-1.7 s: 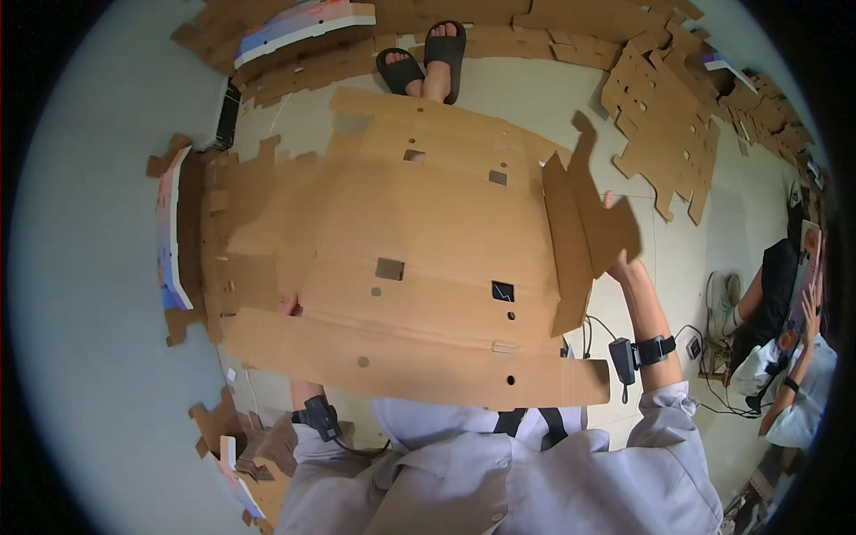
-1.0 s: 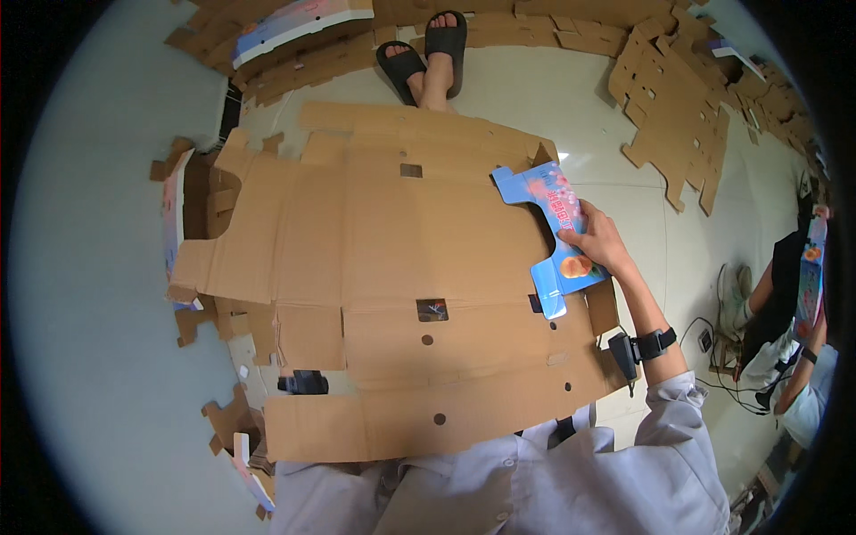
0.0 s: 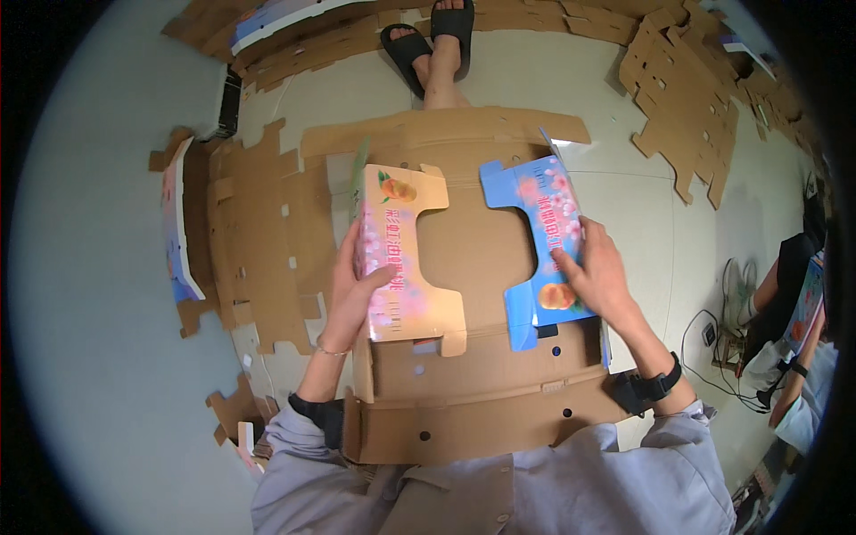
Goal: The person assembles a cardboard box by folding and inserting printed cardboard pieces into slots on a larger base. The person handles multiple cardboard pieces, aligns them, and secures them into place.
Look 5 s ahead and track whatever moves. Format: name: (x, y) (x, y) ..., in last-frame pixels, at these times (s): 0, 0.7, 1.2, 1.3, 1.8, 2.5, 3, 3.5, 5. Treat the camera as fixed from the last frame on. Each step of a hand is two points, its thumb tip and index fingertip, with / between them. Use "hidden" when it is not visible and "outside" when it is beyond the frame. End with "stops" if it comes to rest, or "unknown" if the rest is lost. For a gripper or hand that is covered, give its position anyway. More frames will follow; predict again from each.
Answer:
printed cardboard box blank: (471, 267) (479, 281) (486, 277) (485, 273) (485, 269) (493, 283) (475, 274) (482, 278) (484, 277)
left hand: (396, 270)/(367, 223) (429, 276)/(419, 233) (446, 302)/(442, 257) (446, 300)/(443, 256) (452, 335)/(463, 290) unknown
right hand: (558, 256)/(583, 221) (521, 272)/(544, 224) (544, 182)/(541, 161) (545, 184)/(540, 161) (475, 110)/(470, 80) (481, 158)/(486, 107) (472, 146)/(482, 143) (485, 157)/(496, 150) (488, 159)/(497, 150)

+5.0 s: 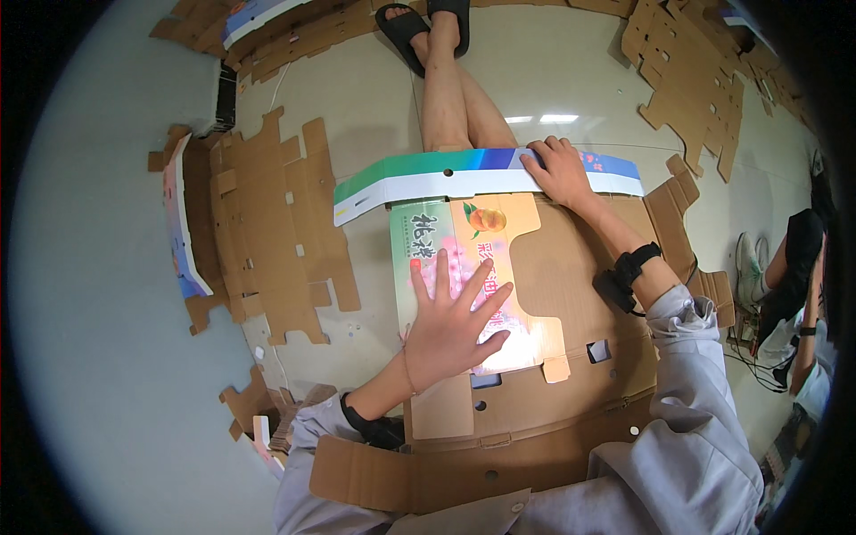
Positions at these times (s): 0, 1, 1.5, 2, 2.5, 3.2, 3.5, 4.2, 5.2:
right hand: (526, 160)/(532, 150) (528, 159)/(534, 149) (529, 160)/(535, 149) (529, 160)/(535, 149) (516, 185)/(514, 152) (660, 158)/(668, 151) (707, 282)/(700, 302) (649, 418)/(632, 419) (702, 355)/(705, 354)

